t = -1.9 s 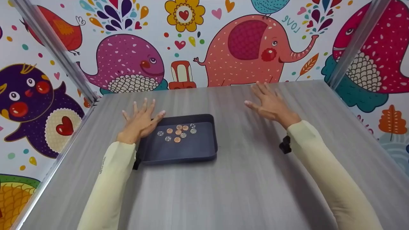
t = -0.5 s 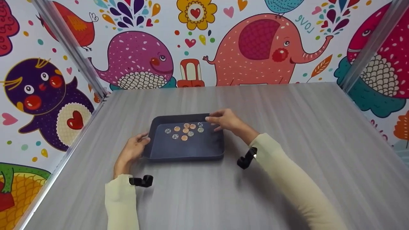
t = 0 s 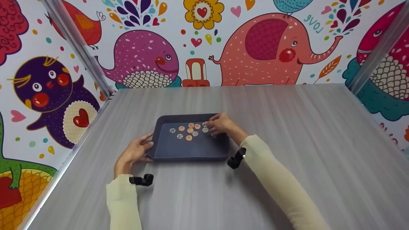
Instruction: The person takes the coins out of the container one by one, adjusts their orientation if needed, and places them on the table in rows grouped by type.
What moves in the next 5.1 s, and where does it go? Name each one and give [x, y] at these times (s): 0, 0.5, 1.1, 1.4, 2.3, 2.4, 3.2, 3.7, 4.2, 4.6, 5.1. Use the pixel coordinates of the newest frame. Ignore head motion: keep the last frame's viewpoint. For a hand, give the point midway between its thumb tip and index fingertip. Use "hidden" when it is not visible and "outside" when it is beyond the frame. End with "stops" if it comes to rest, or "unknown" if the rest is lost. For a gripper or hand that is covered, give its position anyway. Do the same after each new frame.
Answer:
silver coin: [205, 130] [205, 130] [204, 131] [204, 132] [203, 131] [202, 131] [201, 126] [211, 116] [236, 108] [256, 108] [258, 118]
right hand: [207, 125] [205, 132] [207, 132] [206, 132] [203, 135] [202, 134] [201, 130] [210, 120] [235, 113] [254, 112] [260, 120]

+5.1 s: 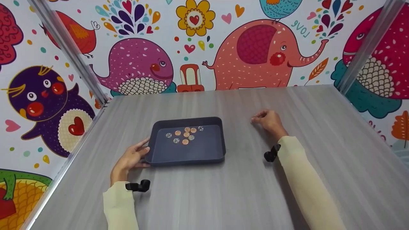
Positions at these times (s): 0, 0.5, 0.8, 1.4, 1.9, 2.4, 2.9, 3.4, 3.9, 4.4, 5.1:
right hand: [254, 122] [252, 125] [253, 124] [244, 117] [226, 115] [209, 122] [194, 134] [191, 139] [190, 140] [191, 143] [192, 144]

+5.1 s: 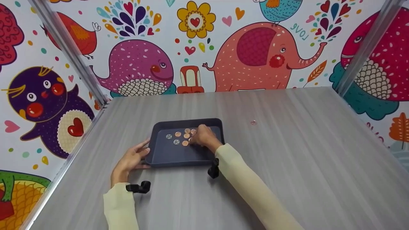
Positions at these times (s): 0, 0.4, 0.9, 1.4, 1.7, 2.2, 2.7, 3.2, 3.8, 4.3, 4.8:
silver coin: [191, 140] [191, 140] [191, 140] [190, 140] [191, 134] [204, 124] [226, 119] [245, 119] [259, 119] [260, 121] [262, 121]
right hand: [192, 145] [191, 143] [191, 145] [189, 144] [191, 138] [202, 128] [225, 124] [243, 123] [259, 122] [259, 125] [262, 124]

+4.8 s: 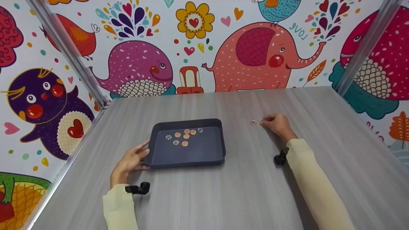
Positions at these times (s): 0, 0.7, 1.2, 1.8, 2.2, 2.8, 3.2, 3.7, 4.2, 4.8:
right hand: [261, 124] [258, 121] [238, 114] [211, 122] [199, 128] [188, 141] [184, 145] stops

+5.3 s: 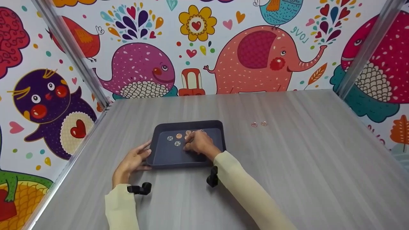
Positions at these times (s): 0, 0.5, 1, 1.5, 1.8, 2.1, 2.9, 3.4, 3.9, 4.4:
copper coin: [187, 146] [188, 146] [191, 137] [197, 133] [208, 128] [223, 124] [254, 123] [256, 131] stops
right hand: [185, 149] [186, 151] [189, 142] [195, 137] [205, 132] [221, 128] [251, 128] [254, 134] stops

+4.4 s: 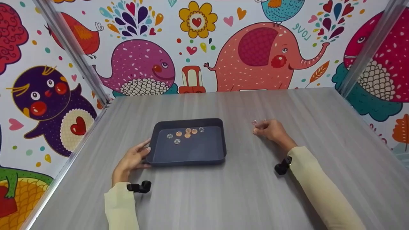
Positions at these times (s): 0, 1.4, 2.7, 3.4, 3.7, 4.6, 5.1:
right hand: [254, 131] [211, 123] [202, 132] [202, 134] [201, 134] stops

